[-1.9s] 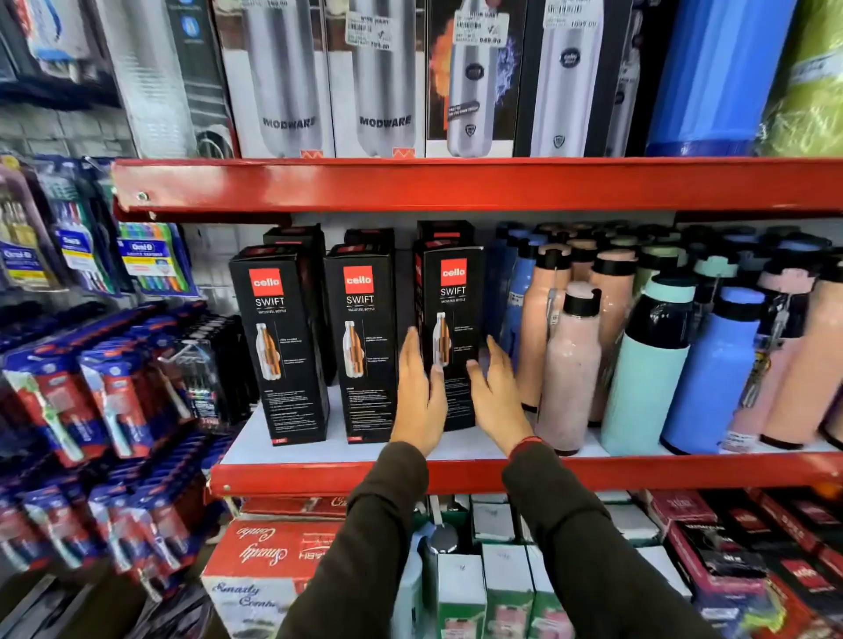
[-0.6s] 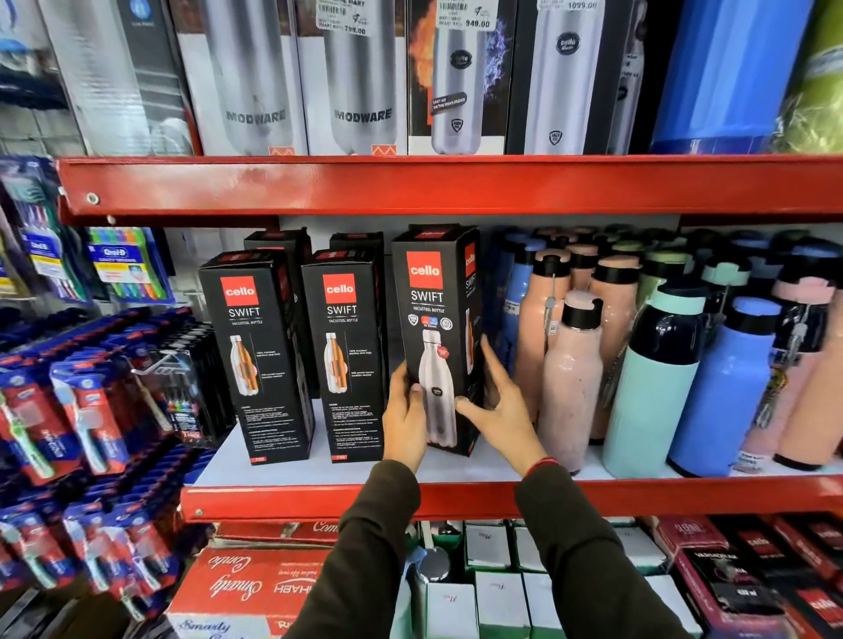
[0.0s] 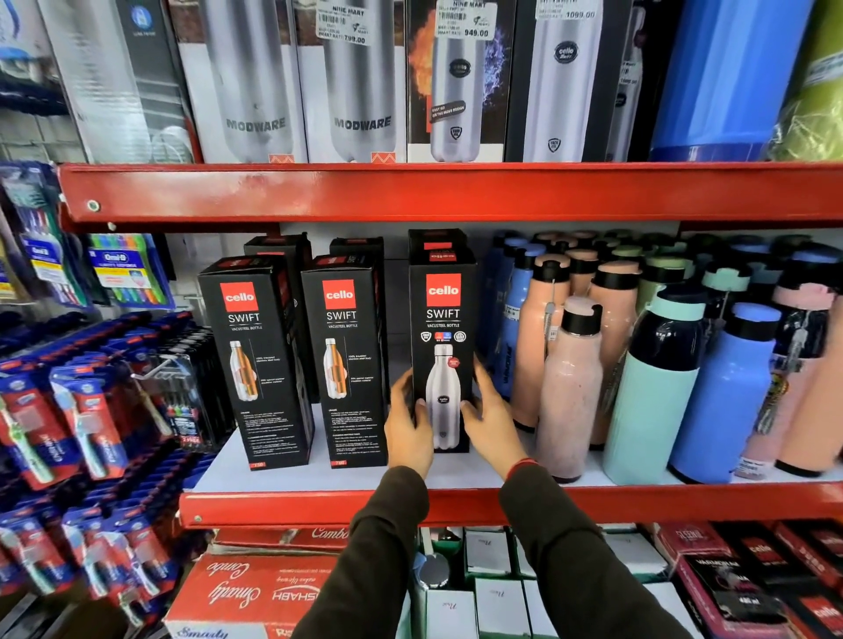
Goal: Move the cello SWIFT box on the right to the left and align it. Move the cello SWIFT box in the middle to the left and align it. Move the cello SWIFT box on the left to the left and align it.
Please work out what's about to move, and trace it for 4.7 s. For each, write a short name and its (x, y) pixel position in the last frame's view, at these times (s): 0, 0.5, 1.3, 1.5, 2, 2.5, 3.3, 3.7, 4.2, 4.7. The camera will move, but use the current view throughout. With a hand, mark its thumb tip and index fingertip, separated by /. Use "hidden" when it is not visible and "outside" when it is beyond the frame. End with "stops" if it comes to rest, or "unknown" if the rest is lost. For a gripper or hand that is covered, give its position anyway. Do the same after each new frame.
black cello SWIFT bottle box: (259, 364) (259, 364) (259, 364) (259, 364) (259, 364) (259, 364) (259, 364) (259, 364) (256, 362) (234, 362)
left hand: (420, 403)/(414, 371) (421, 407)/(411, 381) (314, 405)/(319, 389) (301, 403)/(325, 388) (305, 402)/(310, 378) (319, 411)/(320, 392) (325, 417)/(319, 390) (257, 418)/(245, 388) (206, 411)/(233, 394) (167, 413)/(191, 395)
right hand: (465, 407)/(470, 354) (465, 406)/(471, 387) (369, 434)/(377, 394) (345, 442)/(380, 397) (335, 434)/(382, 385) (372, 423)/(380, 372) (378, 420)/(382, 404) (324, 429)/(324, 404) (251, 445)/(282, 394) (223, 433)/(280, 386)

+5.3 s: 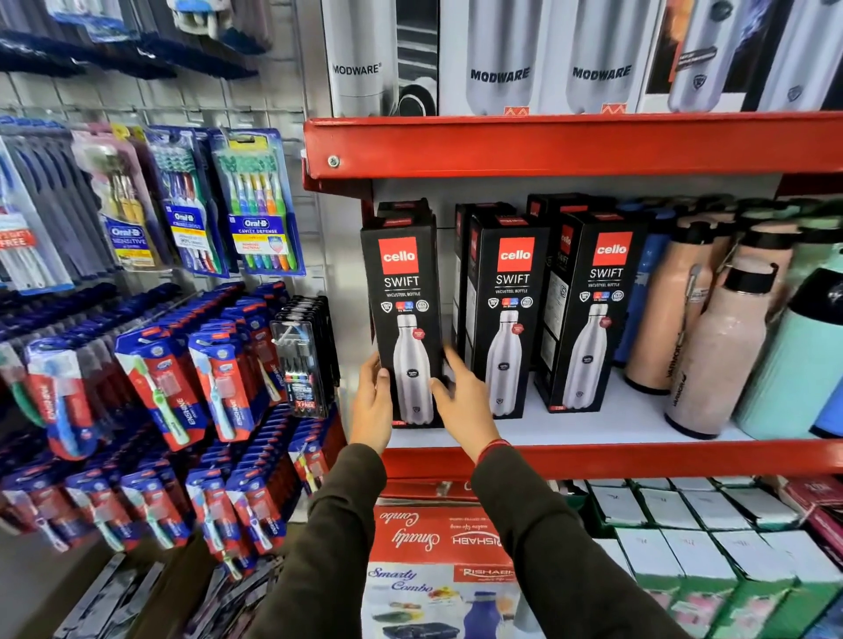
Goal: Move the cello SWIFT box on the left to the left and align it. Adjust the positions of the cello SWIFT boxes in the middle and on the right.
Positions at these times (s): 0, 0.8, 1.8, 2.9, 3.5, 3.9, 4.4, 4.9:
black cello SWIFT bottle box: (506, 320) (506, 320) (506, 320) (507, 334) stops
left hand: (385, 372)/(387, 352) (388, 384)/(388, 367) (437, 403)/(434, 376) (484, 377)/(472, 368) (486, 398)/(469, 381) (587, 389)/(583, 357) (567, 361)/(550, 357) (573, 383)/(559, 377)
right hand: (434, 382)/(441, 338) (439, 377)/(443, 357) (526, 378)/(527, 358) (531, 384)/(533, 366) (545, 395)/(543, 376) (616, 366)/(619, 349) (606, 363)/(603, 348) (623, 383)/(616, 368)

